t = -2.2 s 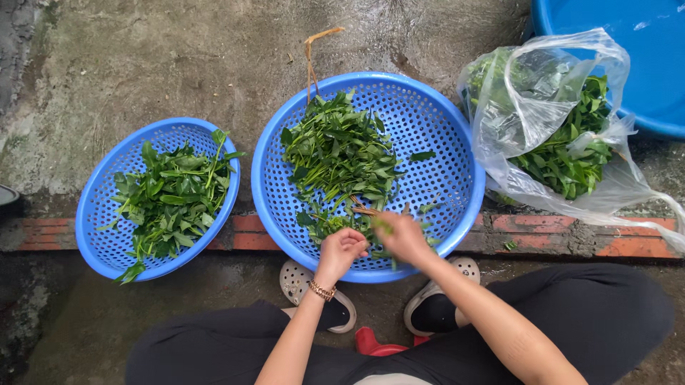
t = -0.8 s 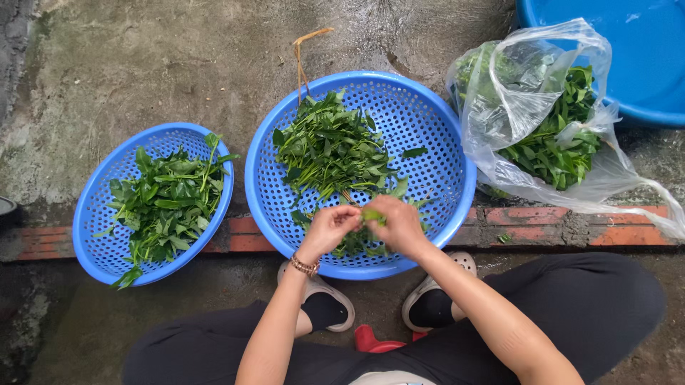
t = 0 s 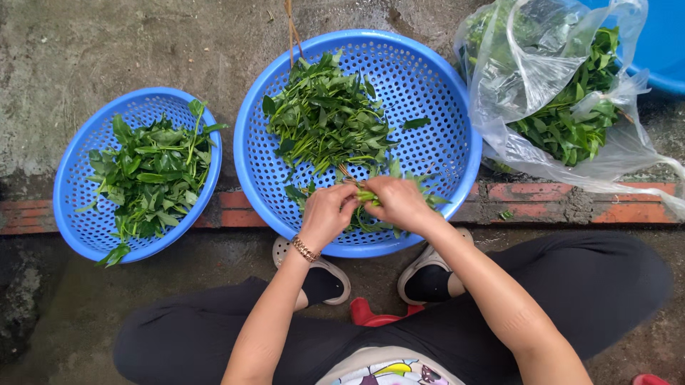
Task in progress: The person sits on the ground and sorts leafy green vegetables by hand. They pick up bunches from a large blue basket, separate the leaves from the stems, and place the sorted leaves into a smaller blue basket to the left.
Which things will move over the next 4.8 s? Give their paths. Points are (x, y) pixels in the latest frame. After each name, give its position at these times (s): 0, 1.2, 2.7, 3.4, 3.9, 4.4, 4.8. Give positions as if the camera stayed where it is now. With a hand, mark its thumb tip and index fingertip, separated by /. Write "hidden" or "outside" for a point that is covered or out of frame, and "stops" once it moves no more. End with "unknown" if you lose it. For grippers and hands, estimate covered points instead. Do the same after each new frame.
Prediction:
bunch of leafy green stems: (398, 199) (408, 176) hidden hidden hidden hidden hidden
left hand: (358, 199)/(357, 195) (315, 194)/(314, 190) (334, 165)/(326, 159) (339, 189)/(338, 185) (353, 186)/(359, 181) (366, 205)/(362, 201) (371, 214)/(370, 206)
right hand: (370, 201)/(370, 189) (412, 140)/(401, 148) (381, 167)/(376, 170) (362, 175)/(359, 169) (381, 181)/(376, 175) (378, 200)/(378, 199) (388, 198)/(387, 200)

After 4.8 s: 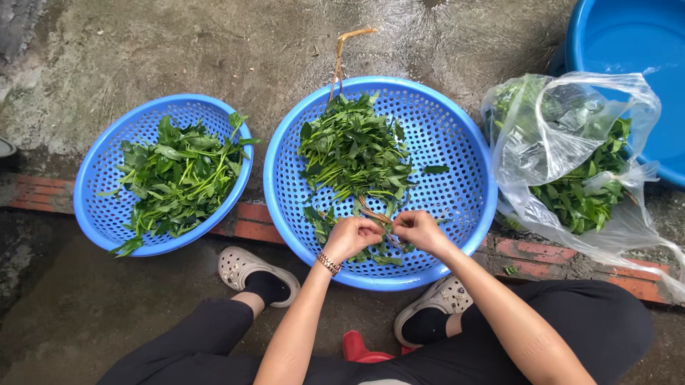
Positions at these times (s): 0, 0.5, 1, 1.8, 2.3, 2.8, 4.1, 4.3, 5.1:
bunch of leafy green stems: hidden hidden hidden (414, 223) (416, 236) (424, 236) (444, 240) (441, 241) (443, 223)
left hand: (379, 240)/(380, 233) (316, 185)/(313, 180) (320, 217)/(323, 215) (364, 232)/(366, 229) (370, 243)/(365, 245) (324, 200)/(322, 197) (313, 195)/(308, 187) (318, 191)/(313, 190) (372, 219)/(370, 215)
right hand: (395, 228)/(394, 229) (406, 206)/(402, 205) (396, 206)/(393, 205) (381, 220)/(375, 211) (392, 252)/(394, 249) (394, 227)/(393, 221) (400, 215)/(395, 215) (397, 218)/(394, 218) (383, 223)/(380, 214)

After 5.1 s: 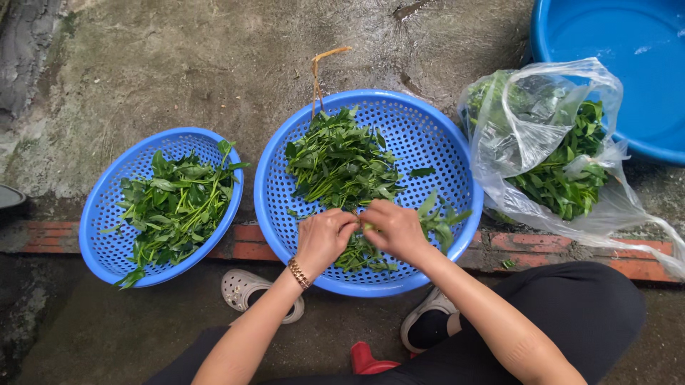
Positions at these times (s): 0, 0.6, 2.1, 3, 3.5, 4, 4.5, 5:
bunch of leafy green stems: (426, 221) (424, 232) (428, 235) (422, 223) (405, 239) (424, 222) stops
left hand: (355, 224)/(354, 221) (363, 232)/(363, 228) (336, 217)/(328, 228) (356, 230)/(359, 223) (364, 238)/(363, 237) (327, 207)/(325, 203) (359, 228)/(354, 226) (343, 238)/(348, 226)
right hand: (368, 227)/(365, 219) (370, 234)/(368, 229) (387, 234)/(383, 225) (380, 233)/(363, 219) (370, 239)/(368, 235) (408, 187)/(403, 194) (376, 233)/(366, 217) (403, 198)/(399, 203)

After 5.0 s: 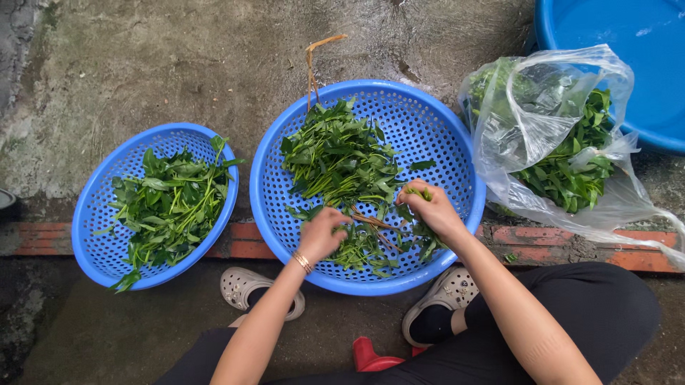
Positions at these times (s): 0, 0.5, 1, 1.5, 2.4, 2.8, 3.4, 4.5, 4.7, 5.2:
bunch of leafy green stems: (424, 224) (433, 217) (427, 217) (430, 210) (416, 227) (435, 212) (417, 212) (419, 222) stops
left hand: (343, 235)/(348, 224) (339, 211)/(335, 211) (357, 224)/(353, 222) (335, 235)/(335, 230) (365, 234)/(361, 230) (337, 247)/(332, 235) (353, 226)/(356, 223) (324, 201)/(322, 198) (333, 213)/(333, 209) (360, 236)/(360, 231)
right hand: (404, 195)/(400, 200) (414, 184)/(409, 189) (381, 230)/(368, 213) (412, 180)/(407, 181) (372, 235)/(371, 230) (412, 183)/(403, 183) (388, 233)/(362, 215) (406, 185)/(402, 191) (387, 201)/(386, 193) (384, 216)/(375, 203)

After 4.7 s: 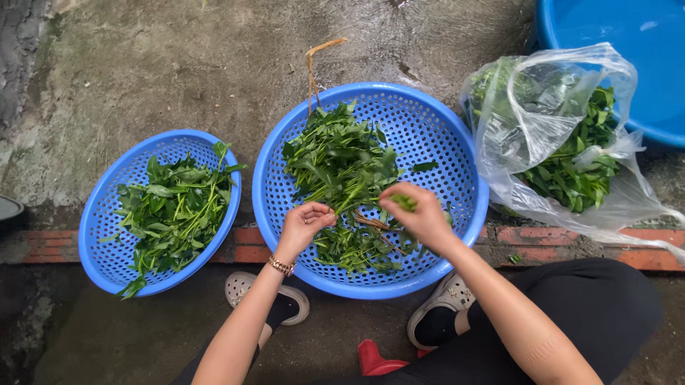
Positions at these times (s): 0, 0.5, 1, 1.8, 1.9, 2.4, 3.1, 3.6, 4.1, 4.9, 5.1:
bunch of leafy green stems: (415, 222) (416, 225) (433, 213) (412, 232) (414, 232) (421, 223) (397, 232) (410, 230) (414, 224) (422, 214) (423, 214)
left hand: (330, 217)/(330, 214) (357, 241)/(357, 235) (308, 208)/(306, 204) (359, 242)/(357, 240) (359, 239)/(358, 238) (310, 204)/(307, 195) (324, 222)/(322, 216) (351, 239)/(351, 232) (345, 237)/(344, 233) (322, 232)/(315, 225) (320, 213)/(312, 196)
right hand: (382, 205)/(382, 197) (381, 220)/(371, 208) (419, 173)/(412, 178) (374, 252)/(364, 240) (371, 248)/(366, 239) (399, 191)/(394, 192) (376, 212)/(377, 206) (365, 244)/(358, 233) (361, 237)/(355, 222) (408, 181)/(404, 183) (409, 179)/(406, 185)

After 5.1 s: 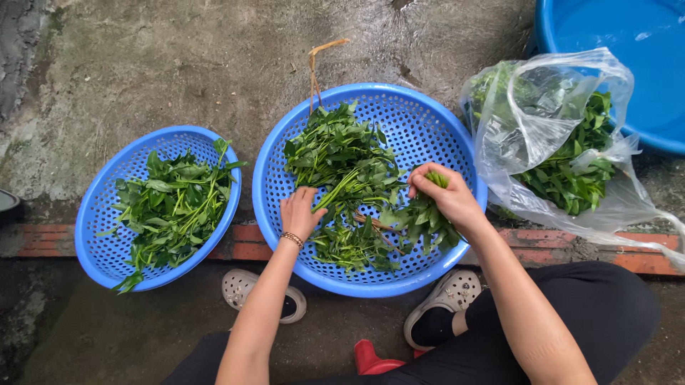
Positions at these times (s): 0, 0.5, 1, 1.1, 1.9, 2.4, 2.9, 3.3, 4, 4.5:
bunch of leafy green stems: (429, 212) (432, 213) (429, 215) (429, 218) (424, 230) (431, 201) (413, 220) (442, 227) (337, 205) (112, 260)
left hand: (323, 209)/(316, 192) (293, 188)/(291, 188) (357, 220)/(358, 216) (361, 228)/(362, 225) (317, 206)/(315, 202) (335, 216)/(335, 209) (344, 215)/(348, 210) (326, 213)/(332, 210) (332, 215)/(329, 203) (357, 217)/(345, 199)
right hand: (415, 177)/(412, 183) (420, 174)/(416, 178) (384, 237)/(363, 207) (383, 241)/(370, 223) (404, 190)/(404, 196) (389, 225)/(366, 193) (409, 178)/(403, 177) (414, 187)/(409, 184) (306, 174)/(300, 170) (54, 258)/(20, 207)

